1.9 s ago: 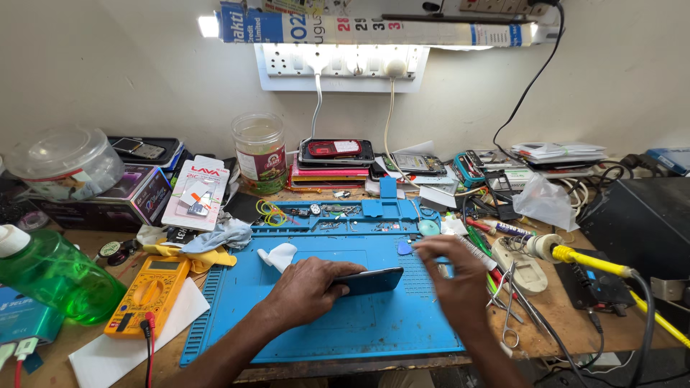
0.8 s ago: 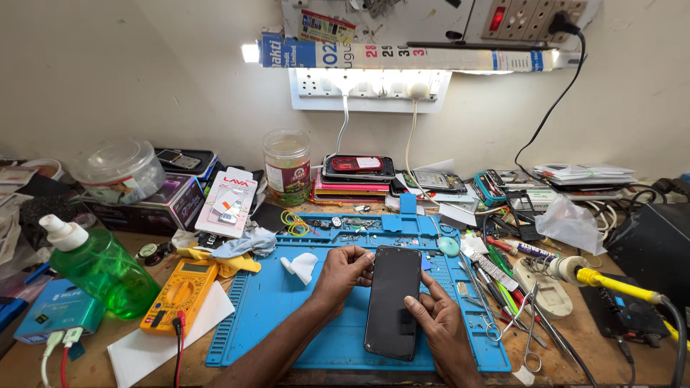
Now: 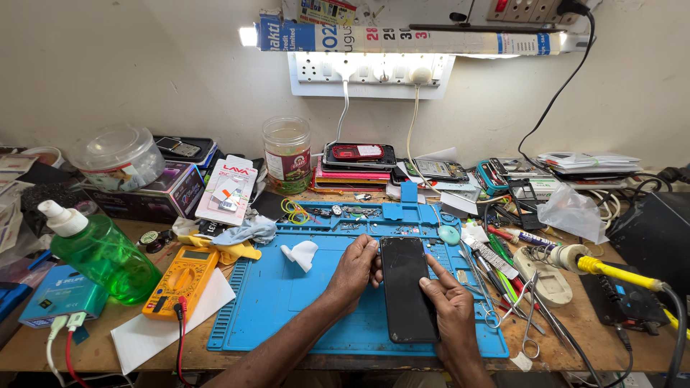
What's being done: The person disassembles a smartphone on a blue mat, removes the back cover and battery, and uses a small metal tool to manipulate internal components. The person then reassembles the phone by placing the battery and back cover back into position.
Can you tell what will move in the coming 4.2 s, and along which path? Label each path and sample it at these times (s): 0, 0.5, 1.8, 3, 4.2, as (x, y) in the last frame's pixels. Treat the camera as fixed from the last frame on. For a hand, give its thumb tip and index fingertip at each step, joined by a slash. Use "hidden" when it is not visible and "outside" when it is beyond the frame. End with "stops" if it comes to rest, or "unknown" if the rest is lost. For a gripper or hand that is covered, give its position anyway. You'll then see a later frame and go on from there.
black smartphone: (408, 290) (389, 287) (440, 290) (447, 297) (446, 297)
small SIM card tray: hidden (358, 240) (369, 224) (392, 207) (405, 246)
left hand: (374, 241)/(377, 256) (361, 238)/(363, 241) (367, 220)/(367, 224) (394, 204)/(391, 211) (400, 225)/(400, 225)
right hand: (423, 283)/(427, 259) (398, 273)/(413, 242) (457, 284)/(469, 261) (463, 289)/(478, 263) (462, 288)/(477, 261)

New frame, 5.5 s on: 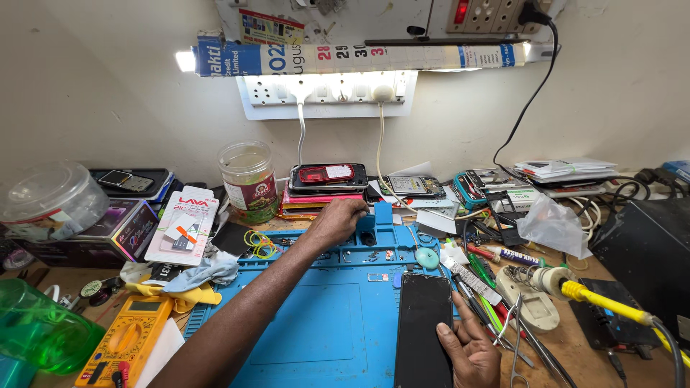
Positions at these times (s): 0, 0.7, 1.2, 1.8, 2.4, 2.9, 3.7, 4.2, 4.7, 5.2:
black smartphone: (424, 334) (422, 332) (356, 301) (341, 313) (335, 329) (328, 316) stops
blue plastic pry pick: (397, 280) (397, 280) (397, 280) (397, 280) (394, 280) (374, 324) (381, 348) (377, 347) (374, 342) (368, 337)
small blue compartment lid: (365, 220) (368, 231) (361, 236) stops
left hand: (365, 214)/(368, 212) (367, 246)/(380, 232) (357, 289)/(365, 270) (335, 318)/(337, 297) (325, 333)/(320, 318) (305, 289)/(299, 274) (313, 261)/(315, 256) (313, 261)/(314, 257) stops
right hand: (444, 331)/(456, 301) (436, 319)/(456, 287) (436, 304)/(414, 293) (408, 298)/(409, 286) (390, 290)/(398, 274) (378, 321)/(380, 306) (382, 349)/(384, 331) (376, 348)/(379, 327) (371, 345)/(372, 325) (367, 339)/(368, 319)

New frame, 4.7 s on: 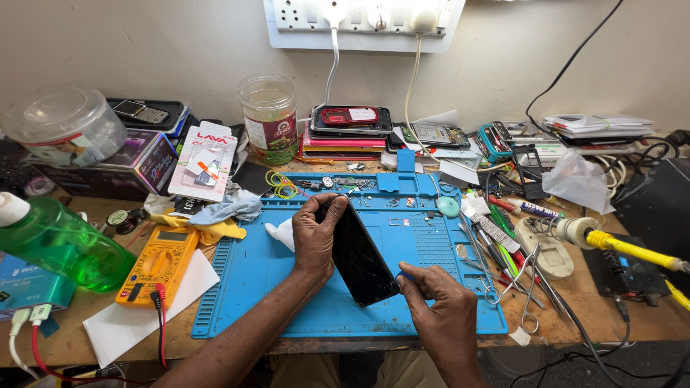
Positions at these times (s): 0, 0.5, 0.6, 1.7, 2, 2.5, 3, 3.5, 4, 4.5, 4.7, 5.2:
black smartphone: (360, 252) (358, 252) (358, 253) (364, 268) (366, 269) (387, 270) (385, 266) (382, 268) (379, 283) (382, 276) (374, 278) (376, 279)
blue plastic pry pick: (405, 277) (400, 272) (399, 271) (362, 214) (387, 228) (406, 236) (396, 232) (400, 240) (405, 248) (409, 255) (424, 272) (421, 270)
left hand: (344, 204)/(343, 201) (343, 203)/(342, 202) (343, 203)/(342, 202) (366, 228)/(357, 218) (386, 242)/(376, 219) (414, 261)/(404, 231) (404, 252)/(394, 236) (404, 251)/(391, 237) (399, 256)/(389, 240) (386, 295)/(382, 252) (369, 292)/(378, 261) (366, 290)/(380, 267)
right hand: (399, 282)/(400, 264) (395, 276)/(397, 258) (395, 274)/(397, 257) (369, 219)/(373, 205) (395, 232)/(401, 220) (419, 246)/(418, 233) (413, 239)/(406, 225) (405, 246)/(394, 228) (383, 247)/(362, 228) (420, 262)/(426, 251) (423, 271)/(432, 263) (421, 275)/(426, 268)

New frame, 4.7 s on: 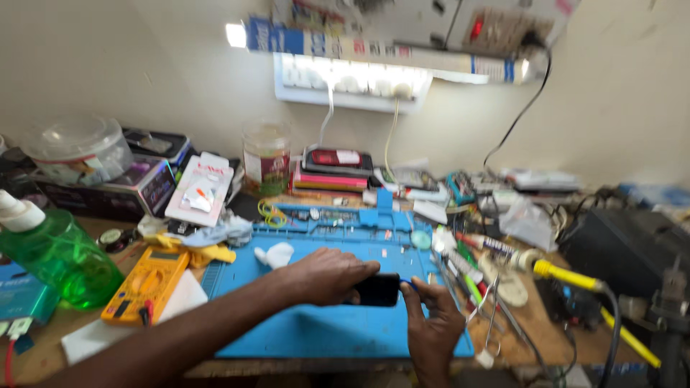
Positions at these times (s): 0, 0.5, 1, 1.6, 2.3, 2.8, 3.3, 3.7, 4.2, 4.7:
black smartphone: (361, 290) (362, 293) (362, 294) (357, 294) (339, 293) (316, 286) (325, 292) (342, 283) (351, 289) (359, 284)
blue plastic pry pick: (406, 282) (402, 283) (397, 282) hidden hidden hidden (326, 259) (353, 259) (370, 259) (391, 262)
left hand: (356, 303)/(366, 274) (353, 303)/(366, 282) (351, 305)/(364, 284) (348, 307)/(361, 282) (321, 299)/(323, 289) (321, 299)/(323, 289) (319, 288)/(317, 274) (333, 277)/(332, 263) (347, 282)/(347, 266) (365, 279)/(365, 253)
right hand: (405, 284)/(413, 278) (403, 289)/(408, 284) (402, 286)/(402, 280) (395, 284)/(394, 278) (356, 286)/(357, 282) (308, 283)/(306, 277) (329, 261)/(329, 248) (352, 265)/(356, 251) (366, 265)/(372, 252) (390, 265)/(398, 261)

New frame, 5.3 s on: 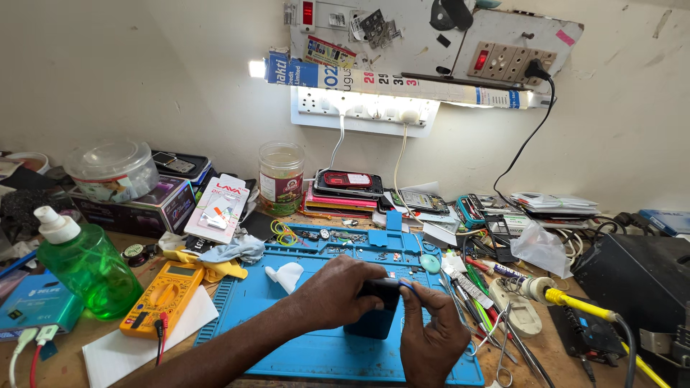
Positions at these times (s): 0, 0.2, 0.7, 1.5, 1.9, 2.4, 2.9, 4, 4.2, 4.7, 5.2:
black smartphone: (375, 309) (381, 314) (374, 310) (361, 295) (350, 277) (352, 284) (351, 289) (352, 270) (356, 286) (357, 293) (360, 297)
blue plastic pry pick: (406, 286) (402, 276) (408, 289) (406, 305) (405, 306) (405, 306) (405, 306) hidden hidden (404, 307) (390, 280)
left hand: (382, 311)/(384, 291) (384, 312)/(390, 290) (382, 307)/(382, 283) (351, 268)/(354, 244) (329, 228)/(337, 233) (345, 256)/(345, 233) (355, 309)/(338, 250) (354, 282)/(335, 230) (363, 302)/(343, 238) (361, 305)/(333, 250) (371, 306)/(332, 246)
right hand: (404, 289)/(414, 285) (408, 282)/(415, 275) (409, 295)/(416, 290) (405, 300)/(405, 292) (372, 324)/(367, 306) (355, 333)/(362, 292) (361, 339)/(361, 298) (373, 305)/(369, 279) (382, 288)/(378, 270) (407, 310)/(415, 296) (391, 288)/(390, 278)

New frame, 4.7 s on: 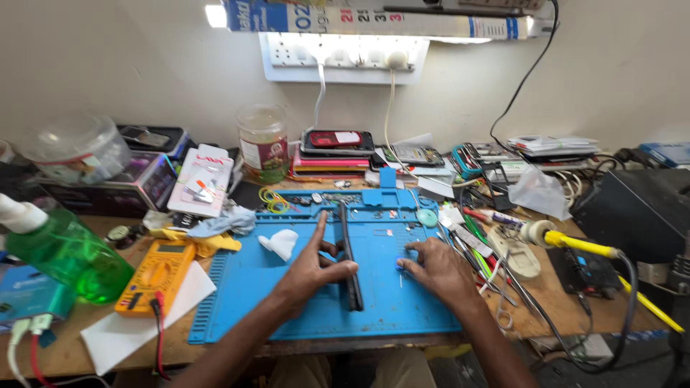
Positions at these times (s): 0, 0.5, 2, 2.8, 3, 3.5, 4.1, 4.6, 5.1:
blue plastic pry pick: (401, 265) (383, 240) (357, 238) (381, 237) (379, 242) (374, 246) stops
left hand: (354, 268)/(322, 215) (363, 268)/(320, 211) (370, 260)/(316, 213) (372, 272)/(323, 206) (377, 274)/(326, 208) (384, 273)/(329, 205) (383, 271)/(330, 207) stops
right hand: (404, 267)/(411, 253) (384, 248)/(383, 237) (354, 243)/(359, 227) (381, 254)/(383, 233) (375, 254)/(381, 229) (370, 251)/(375, 234) stops

